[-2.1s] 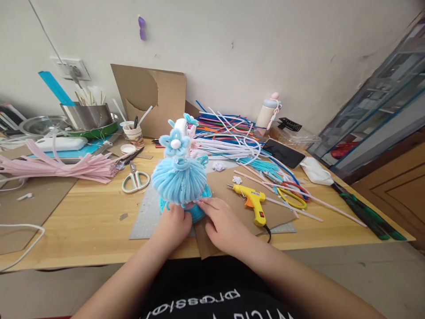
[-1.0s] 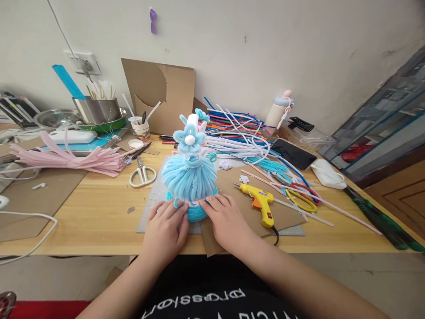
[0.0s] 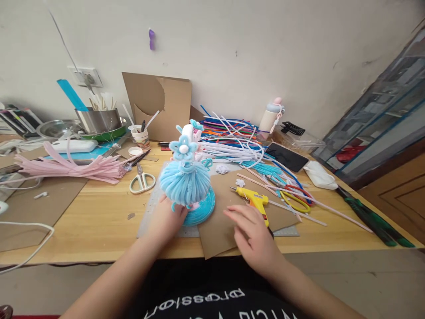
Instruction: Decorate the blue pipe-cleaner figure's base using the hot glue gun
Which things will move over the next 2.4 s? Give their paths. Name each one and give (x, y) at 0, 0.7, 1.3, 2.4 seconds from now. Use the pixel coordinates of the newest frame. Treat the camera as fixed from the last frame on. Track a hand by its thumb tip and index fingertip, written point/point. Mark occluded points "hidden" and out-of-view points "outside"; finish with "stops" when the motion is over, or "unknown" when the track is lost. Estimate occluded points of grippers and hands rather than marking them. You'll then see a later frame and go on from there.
left hand: (189, 202)/(189, 203) (254, 229)/(252, 216) (264, 214)/(267, 217) (258, 212)/(256, 228)
right hand: (240, 226)/(225, 215) (262, 212)/(270, 220) (301, 225)/(304, 214) (296, 228)/(288, 231)

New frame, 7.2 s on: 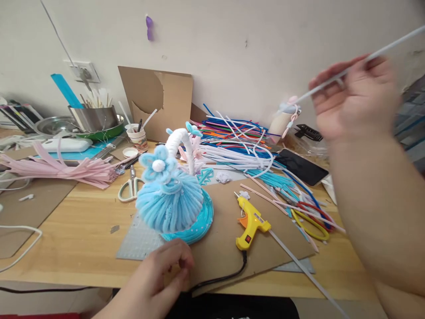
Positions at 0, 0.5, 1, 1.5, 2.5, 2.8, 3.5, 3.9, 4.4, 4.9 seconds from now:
yellow hot glue gun: (252, 218) (252, 218) (252, 218) (252, 219) (279, 214) (263, 212) (230, 218) (230, 217) (231, 215) (230, 210)
white pipe cleaner: (359, 65) (268, 286) (278, 306) outside outside outside outside outside outside outside
left hand: (186, 265)/(194, 270) (203, 300)/(208, 246) (195, 296)/(199, 308) (201, 312)/outside (202, 311)/(207, 316) (202, 306)/(207, 314) (204, 306)/(208, 312) (204, 307)/(209, 313) (202, 308)/(208, 313) (203, 304)/(209, 309)
right hand: (346, 64)/(347, 59) (337, 298)/(316, 284) (321, 308)/(294, 260) (245, 229)/(262, 259) (274, 234)/(262, 215) (252, 228)/(246, 224) (220, 228)/(226, 239) (220, 226)/(229, 239) (221, 225)/(232, 237) (219, 222)/(228, 230)

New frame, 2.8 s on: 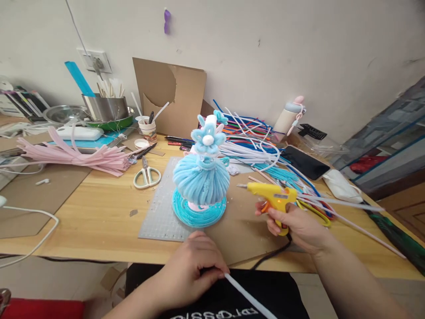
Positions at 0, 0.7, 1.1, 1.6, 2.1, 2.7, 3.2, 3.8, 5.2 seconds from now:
yellow hot glue gun: (275, 197) (242, 204) (242, 203) (243, 201) (242, 197) (238, 191) (235, 189) (233, 200) (219, 202)
white pipe cleaner: (252, 298) (252, 297) (253, 298) (254, 299) (261, 306) (267, 311) (265, 311) (257, 303) (250, 302)
left hand: (226, 273)/(230, 280) (227, 274)/(231, 278) (227, 274)/(231, 279) (226, 275)/(231, 279) (226, 272)/(231, 276) (227, 272)/(232, 278) (227, 273)/(232, 279) (226, 278)/(230, 283) (225, 284)/(228, 285)
right hand: (267, 208)/(260, 207) (236, 211)/(239, 222) (235, 210)/(242, 222) (235, 209)/(245, 220) (234, 206)/(241, 214) (228, 200)/(233, 205) (222, 198)/(227, 204) (218, 203)/(231, 215) (212, 209)/(226, 222)

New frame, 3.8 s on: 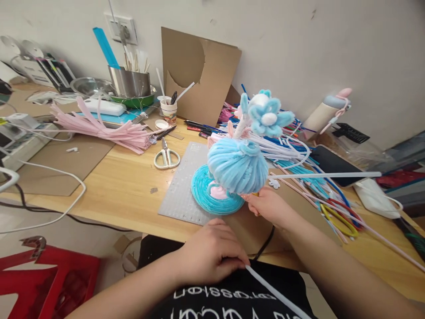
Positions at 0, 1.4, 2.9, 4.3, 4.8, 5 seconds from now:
yellow hot glue gun: (255, 191) (242, 190) (262, 205) hidden (284, 210) (284, 210)
white pipe cleaner: (279, 294) (272, 291) (277, 296) (360, 275) (373, 232) (378, 253)
left hand: (246, 265)/(250, 270) (244, 269)/(247, 271) (245, 266)/(248, 271) (238, 234)/(242, 239) (240, 223)/(244, 223) (243, 225)/(248, 226)
right hand: (239, 192)/(252, 206) (233, 197)/(245, 212) (250, 214)/(252, 216) unknown

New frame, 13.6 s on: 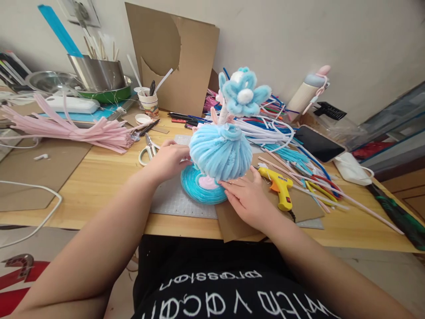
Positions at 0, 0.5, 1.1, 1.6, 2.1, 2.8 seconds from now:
white pipe cleaner: hidden hidden hidden (167, 220) (183, 238) (214, 236)
left hand: (190, 161)/(191, 161) (182, 175)/(189, 178) (187, 184)/(190, 194) (186, 189)/(195, 185) (192, 194)/(197, 191) (198, 192)/(199, 192)

